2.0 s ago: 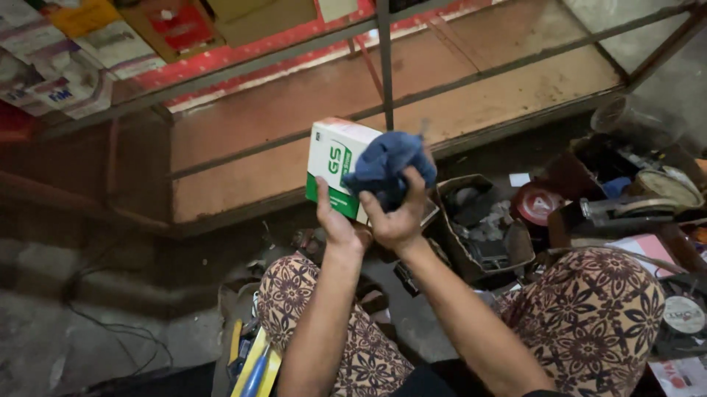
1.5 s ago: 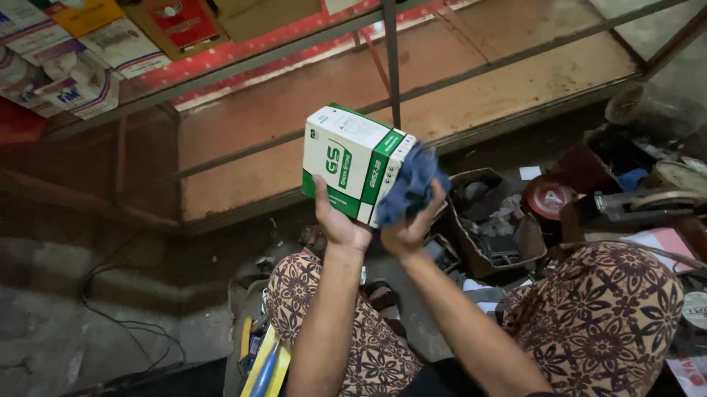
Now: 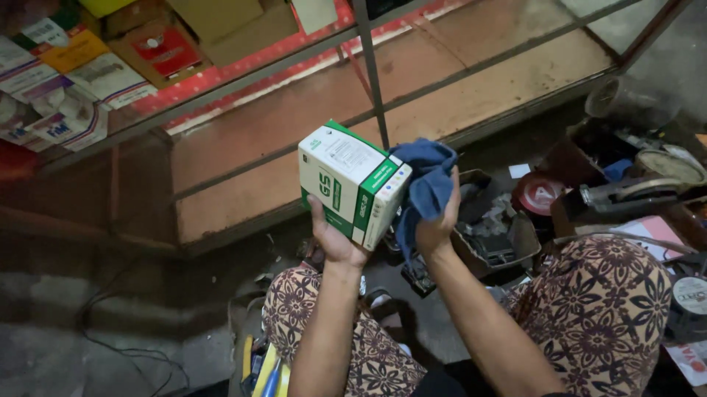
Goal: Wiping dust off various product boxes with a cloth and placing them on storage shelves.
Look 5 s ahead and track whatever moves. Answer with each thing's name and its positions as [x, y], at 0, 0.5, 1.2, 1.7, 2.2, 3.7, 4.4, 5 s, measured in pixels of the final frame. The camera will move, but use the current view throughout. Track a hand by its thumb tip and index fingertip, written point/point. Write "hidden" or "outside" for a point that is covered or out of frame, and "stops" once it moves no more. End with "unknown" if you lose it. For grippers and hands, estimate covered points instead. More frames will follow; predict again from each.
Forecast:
green and white GS box: [352, 183] [353, 187] [332, 186] [342, 185] [359, 185] [368, 187] [368, 183] [364, 182]
blue cloth: [425, 185] [429, 178] [395, 218] [395, 231] [399, 226] [429, 194] [408, 216] [403, 204]
left hand: [308, 196]/[335, 179] [313, 201]/[338, 184] [298, 201]/[314, 183] [304, 200]/[322, 182] [325, 206]/[341, 184] [328, 202]/[349, 181] stops
right hand: [433, 176]/[418, 156] [417, 186]/[427, 178] [389, 227]/[397, 213] [392, 243]/[393, 227] [392, 233]/[390, 232] [410, 204]/[418, 186] [399, 236]/[400, 229] [395, 215]/[401, 203]

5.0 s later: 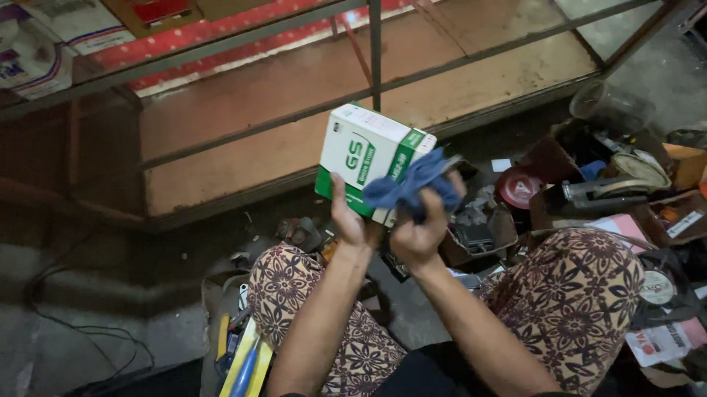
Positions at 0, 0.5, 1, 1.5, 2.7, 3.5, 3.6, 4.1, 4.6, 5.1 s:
green and white GS box: [370, 159] [374, 165] [368, 167] [367, 165] [377, 168] [394, 175] [395, 176] [380, 173] [380, 173] [372, 171]
blue cloth: [416, 183] [441, 175] [424, 175] [440, 154] [427, 207] [463, 192] [464, 182] [439, 211] [443, 211] [435, 212]
left hand: [333, 171]/[350, 157] [337, 178]/[349, 160] [334, 184]/[349, 165] [331, 179]/[346, 159] [336, 176]/[359, 158] [346, 180]/[375, 167] [351, 181]/[380, 169] [339, 179]/[365, 164] [333, 181]/[359, 164] [333, 175]/[358, 161]
right hand: [407, 193]/[414, 182] [414, 182]/[439, 163] [405, 184]/[430, 167] [418, 164]/[444, 137] [413, 209]/[434, 184] [452, 185]/[459, 168] [447, 166]/[456, 156] [434, 198]/[435, 189] [441, 200]/[435, 191] [426, 208]/[425, 199]

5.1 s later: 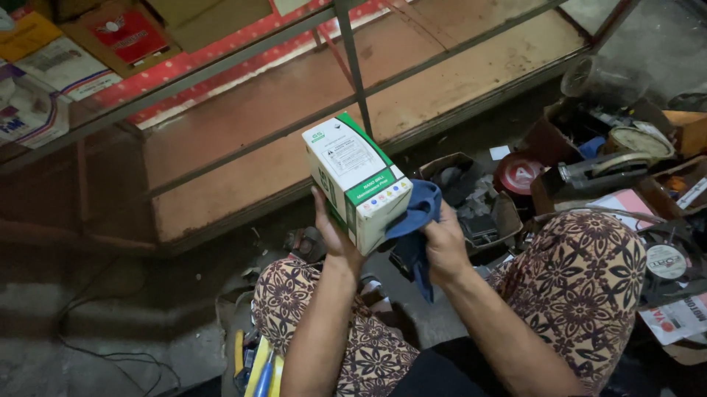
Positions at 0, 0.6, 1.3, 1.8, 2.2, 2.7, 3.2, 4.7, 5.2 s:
green and white GS box: [355, 180] [350, 178] [352, 179] [359, 185] [360, 183] [362, 185] [362, 183] [371, 183] [368, 178]
blue cloth: [418, 215] [410, 216] [415, 209] [428, 200] [433, 196] [429, 203] [437, 199] [446, 193] [411, 217]
left hand: [316, 188]/[341, 171] [311, 184]/[331, 169] [309, 188]/[332, 171] [315, 196]/[337, 176] [315, 193]/[338, 175] [321, 193]/[342, 175] [318, 194]/[338, 174] [325, 192]/[350, 173] [330, 193]/[350, 174]
right hand: [408, 212]/[407, 203] [393, 216]/[396, 209] [400, 208]/[404, 192] [412, 212]/[421, 173] [425, 199]/[422, 181] [424, 202]/[422, 183] [418, 205]/[430, 190] [432, 206]/[433, 190] [383, 242]/[397, 229]

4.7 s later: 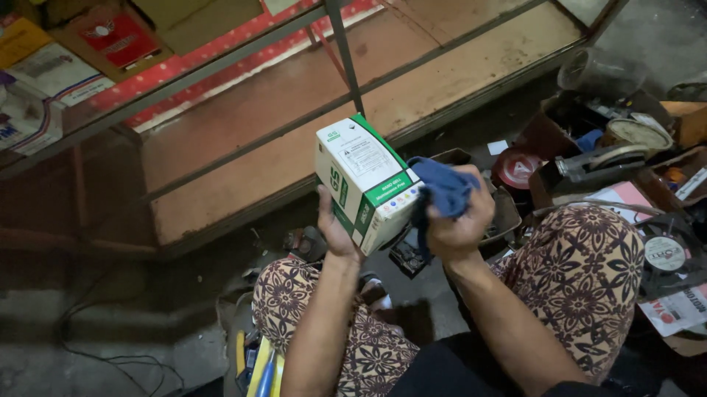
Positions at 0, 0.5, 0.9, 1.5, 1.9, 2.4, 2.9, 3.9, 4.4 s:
green and white GS box: [368, 181] [364, 176] [354, 172] [341, 169] [347, 167] [345, 170] [318, 166] [331, 170] [317, 167]
blue cloth: [442, 189] [408, 214] [397, 208] [402, 222] [376, 220] [412, 144] [408, 189] [391, 162] [381, 218]
left hand: [321, 191]/[346, 171] [326, 192]/[346, 172] [316, 189]/[336, 167] [301, 183]/[319, 159] [311, 180]/[328, 164] [304, 188]/[323, 164] [283, 183]/[299, 162] [294, 184]/[319, 162] [283, 186]/[299, 168]
right hand: [428, 203]/[429, 186] [379, 240]/[394, 227] [385, 229]/[396, 216] [385, 238]/[397, 229] [360, 238]/[368, 229] [388, 167]/[398, 159] [429, 163]/[416, 167] [369, 179]/[386, 167] [372, 227]/[366, 205]

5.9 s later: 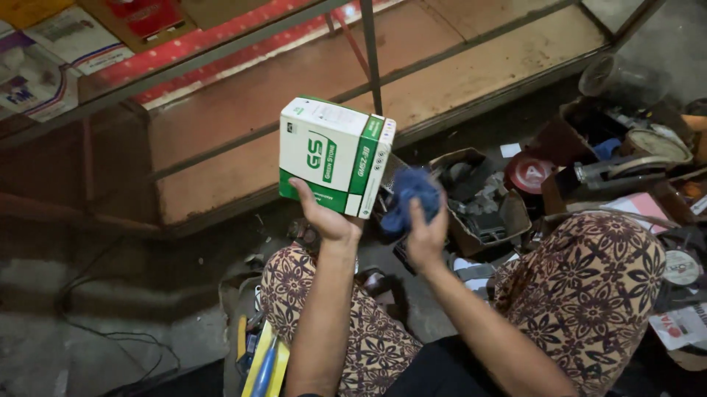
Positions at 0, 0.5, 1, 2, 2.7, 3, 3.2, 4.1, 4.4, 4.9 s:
green and white GS box: [335, 157] [343, 166] [365, 174] [387, 163] [380, 174] [379, 169] [370, 172] [369, 189] [367, 190] [358, 175]
blue cloth: [411, 197] [423, 151] [438, 140] [416, 227] [453, 138] [406, 188] [410, 150] [410, 164] [413, 142] [390, 190]
left hand: [291, 176]/[307, 151] [296, 183]/[311, 162] [315, 188]/[331, 168] [359, 194]/[356, 170] [365, 189]/[362, 171] [367, 181]/[360, 167] [370, 183]/[354, 167] [357, 203]/[373, 186] [349, 207]/[361, 183] [343, 194]/[347, 160]
right hand: [407, 200]/[420, 185] [399, 162]/[413, 133] [454, 126]/[429, 124] [423, 195]/[411, 211] [428, 145]/[446, 131] [390, 201]/[398, 183] [384, 187]/[395, 151] [386, 185]/[393, 155] [394, 163]/[400, 133] [371, 206]/[377, 181]

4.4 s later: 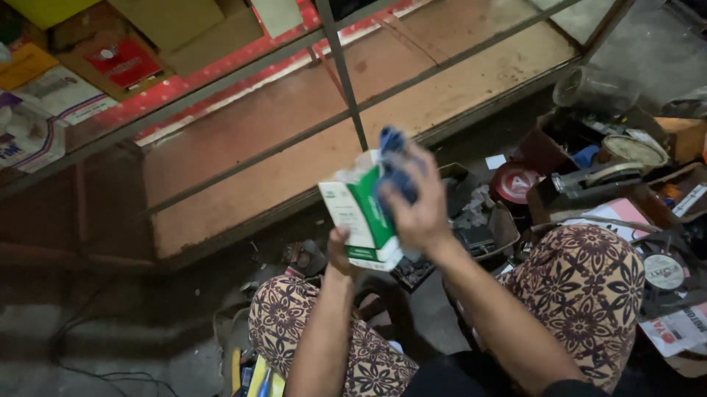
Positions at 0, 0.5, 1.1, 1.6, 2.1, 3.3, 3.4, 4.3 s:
green and white GS box: [361, 212] [350, 199] [354, 197] [348, 203] [352, 192] [411, 195] [418, 195] [391, 205]
blue cloth: [395, 167] [378, 213] [390, 190] [401, 203] [414, 213] [472, 221] [481, 196] [446, 191]
left hand: [344, 229]/[355, 204] [336, 218]/[338, 185] [341, 222]/[337, 190] [336, 227]/[332, 195] [384, 236]/[323, 196] [388, 223]/[355, 180] [398, 220]/[356, 179] [382, 255]/[363, 183]
right hand: [380, 187]/[383, 160] [361, 230]/[365, 205] [376, 201]/[382, 179] [388, 192]/[389, 200] [413, 216]/[421, 210] [469, 220]/[472, 200] [480, 200]/[485, 187] [418, 191]/[421, 195]

